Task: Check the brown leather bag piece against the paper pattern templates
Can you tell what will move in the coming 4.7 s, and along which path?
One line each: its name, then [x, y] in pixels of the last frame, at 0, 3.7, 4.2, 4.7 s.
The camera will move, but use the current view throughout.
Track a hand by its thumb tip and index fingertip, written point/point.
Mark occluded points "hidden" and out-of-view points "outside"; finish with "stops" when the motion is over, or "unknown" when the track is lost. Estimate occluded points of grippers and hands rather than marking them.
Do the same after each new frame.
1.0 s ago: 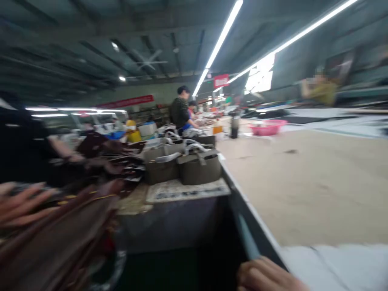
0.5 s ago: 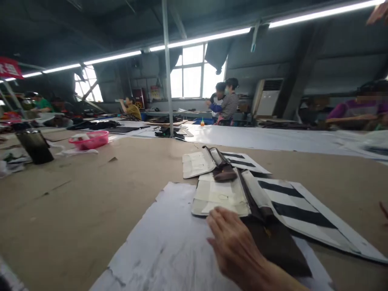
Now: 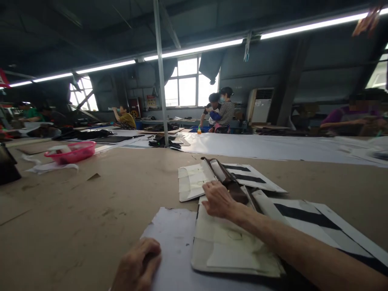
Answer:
brown leather bag piece with cream, black-striped lining: [226, 178] [190, 265] [177, 270] [145, 262]
left hand: [154, 258]/[152, 260] [147, 273]/[153, 232] [147, 281]/[153, 234] [146, 283]/[151, 237]

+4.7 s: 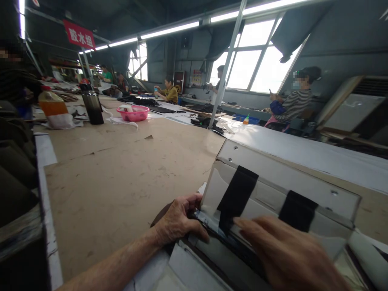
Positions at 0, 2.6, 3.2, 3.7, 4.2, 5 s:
brown leather bag piece with cream, black-striped lining: [252, 234] [218, 248] [194, 225] [201, 222] [205, 245] outside
left hand: [211, 241]/[213, 207] [208, 232]/[215, 232] [200, 212]/[195, 220] [196, 203]/[187, 214] [199, 211]/[188, 223] [213, 218]/[202, 196]
right hand: [266, 242]/[241, 229] [230, 221]/[243, 255] unknown

